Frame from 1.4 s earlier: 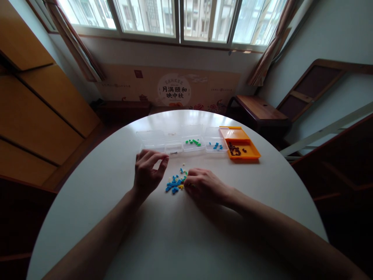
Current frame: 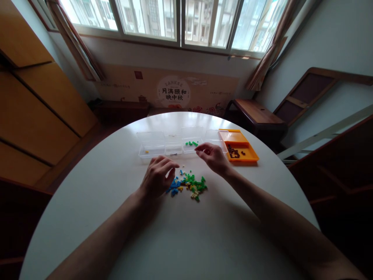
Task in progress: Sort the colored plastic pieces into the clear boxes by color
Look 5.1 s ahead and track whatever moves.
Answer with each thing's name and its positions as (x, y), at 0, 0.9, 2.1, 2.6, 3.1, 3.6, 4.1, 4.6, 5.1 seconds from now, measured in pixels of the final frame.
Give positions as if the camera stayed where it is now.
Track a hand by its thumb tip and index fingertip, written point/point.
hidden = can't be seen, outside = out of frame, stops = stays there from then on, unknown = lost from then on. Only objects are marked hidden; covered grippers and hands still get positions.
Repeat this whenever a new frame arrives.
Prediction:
small dark plastic piece: hidden (183, 182) (224, 146) hidden hidden hidden hidden hidden hidden
small green plastic piece: hidden hidden hidden hidden hidden (191, 181) (191, 178) (196, 165) (199, 147)
left hand: (173, 169)/(178, 169) (173, 170)/(178, 172) (179, 175)/(184, 176) (189, 184)/(194, 184) (187, 186)/(193, 183) (189, 185)/(191, 186) (190, 179)/(190, 178) (189, 179)/(187, 178) (187, 179)/(188, 177)
right hand: (196, 152)/(195, 151) (185, 184)/(186, 185) (225, 146)/(225, 146) (204, 166)/(204, 167) (204, 167)/(204, 168) (202, 171)/(201, 171) (192, 180)/(191, 180) (197, 165)/(197, 166) (201, 149)/(199, 147)

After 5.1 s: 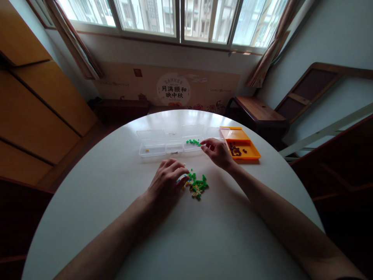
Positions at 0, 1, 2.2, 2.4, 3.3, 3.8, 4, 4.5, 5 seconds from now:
small green plastic piece: hidden (185, 179) (186, 171) (187, 169) (194, 142) hidden hidden hidden hidden
left hand: (188, 177)/(189, 175) (183, 178)/(186, 178) (187, 171)/(185, 172) (187, 171)/(185, 172) (185, 170)/(185, 171) (184, 168)/(184, 169) (182, 164)/(182, 165) (180, 162)/(181, 163) (174, 165)/(180, 162)
right hand: (202, 147)/(200, 146) (198, 162)/(194, 161) (189, 173)/(186, 175) (189, 173)/(185, 174) (196, 143)/(193, 144) (198, 143)/(196, 143) (200, 145)/(198, 145) (199, 147)/(196, 148) (189, 170)/(184, 168)

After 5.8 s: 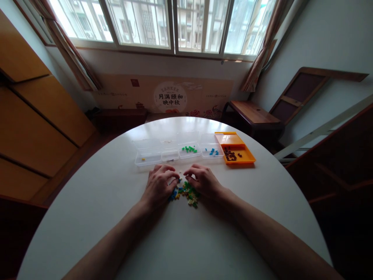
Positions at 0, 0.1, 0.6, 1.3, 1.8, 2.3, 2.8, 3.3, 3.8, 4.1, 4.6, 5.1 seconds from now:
small blue plastic piece: (178, 180) (178, 180) (181, 177) (213, 146) (213, 150) hidden hidden hidden hidden hidden hidden hidden
small blue plastic piece: hidden hidden hidden hidden hidden (166, 196) (172, 190) (174, 186) (177, 179) (180, 180) (219, 146) hidden
left hand: (177, 179)/(180, 179) (178, 179)/(179, 180) (179, 176)/(179, 177) (181, 177)/(178, 178) (165, 176)/(169, 177) (163, 198)/(159, 196) (173, 192)/(171, 189) (175, 187)/(174, 188) (177, 180)/(177, 178) (181, 181)/(178, 181) (166, 174)/(170, 175) (167, 185)/(169, 186)
right hand: (188, 177)/(183, 177) (188, 177)/(183, 177) (183, 178)/(179, 180) (214, 145)/(212, 147) (215, 148)/(213, 148) (207, 156)/(204, 156) (197, 165)/(194, 165) (195, 168)/(191, 168) (184, 182)/(179, 179) (183, 181)/(181, 182) (221, 146)/(220, 145) (213, 153)/(210, 152)

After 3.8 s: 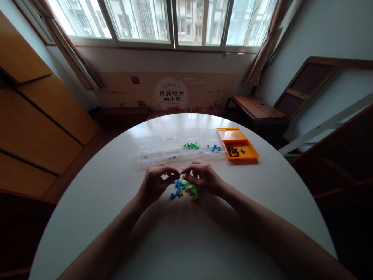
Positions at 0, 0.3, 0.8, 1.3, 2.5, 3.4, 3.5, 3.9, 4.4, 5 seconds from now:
small blue plastic piece: (179, 175) (181, 176) (220, 142) hidden hidden hidden hidden hidden hidden hidden
small blue plastic piece: hidden hidden (171, 181) (173, 181) (183, 176) (210, 148) hidden hidden hidden hidden
small blue plastic piece: hidden hidden hidden hidden hidden hidden hidden (176, 179) (179, 173) (197, 158)
left hand: (179, 177)/(179, 175) (182, 177)/(180, 177) (168, 171)/(172, 171) (169, 181)/(171, 182) (181, 174)/(177, 179) (174, 176)/(178, 177) (174, 177)/(177, 179) (172, 178)/(176, 180) (178, 174)/(178, 175) (180, 176)/(180, 177)
right hand: (185, 178)/(181, 176) (185, 177)/(183, 179) (223, 142)/(221, 141) (215, 149)/(212, 148) (187, 176)/(186, 178) (213, 150)/(210, 150) (212, 151)/(209, 150) (208, 154)/(205, 153) (194, 166)/(191, 166) (199, 159)/(196, 160)

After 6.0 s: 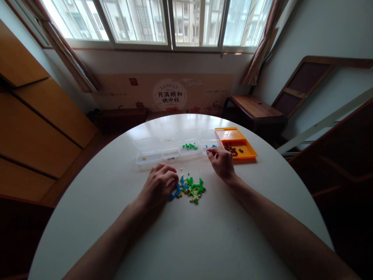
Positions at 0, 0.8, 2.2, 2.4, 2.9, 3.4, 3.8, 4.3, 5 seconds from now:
small blue plastic piece: (177, 184) (182, 178) (216, 147) (215, 148) hidden hidden hidden hidden hidden
small blue plastic piece: hidden hidden (178, 188) (177, 186) (182, 178) (191, 164) (217, 143) hidden hidden
small blue plastic piece: hidden hidden hidden hidden hidden hidden hidden (177, 192) (182, 178)
left hand: (176, 179)/(177, 181) (179, 180)/(182, 180) (176, 190)/(176, 189) (174, 187)/(176, 186) (178, 180)/(181, 181) (178, 180)/(179, 181) (171, 183)/(178, 180) (172, 193)/(173, 191) (178, 179)/(180, 179)
right hand: (209, 152)/(206, 152) (183, 182)/(180, 182) (217, 148)/(216, 146) (216, 148)/(214, 147) (189, 176)/(185, 171) (193, 168)/(189, 165) (219, 145)/(216, 141) (213, 150)/(210, 149) (185, 179)/(183, 179)

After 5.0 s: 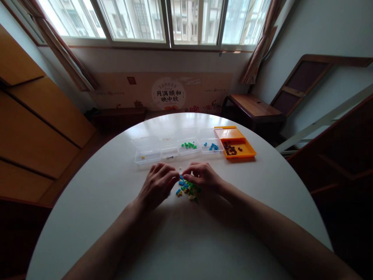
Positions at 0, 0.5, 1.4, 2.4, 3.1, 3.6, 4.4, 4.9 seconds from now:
small blue plastic piece: (181, 177) (189, 164) hidden hidden hidden hidden hidden hidden
small blue plastic piece: hidden (167, 194) (170, 191) (181, 179) hidden hidden hidden hidden
small blue plastic piece: hidden hidden hidden hidden (181, 178) (181, 178) (181, 179) (198, 155)
left hand: (177, 178)/(179, 178) (174, 176)/(174, 178) (171, 190)/(170, 191) (181, 182)/(181, 178) (177, 185)/(181, 185) (177, 184)/(180, 184) (179, 178)/(179, 181) (180, 178)/(180, 180)
right hand: (184, 177)/(182, 178) (192, 165)/(190, 166) (207, 150)/(205, 150) (181, 180)/(178, 181) (191, 170)/(188, 170) (190, 173)/(187, 173) (185, 181)/(183, 181) (200, 156)/(199, 157)

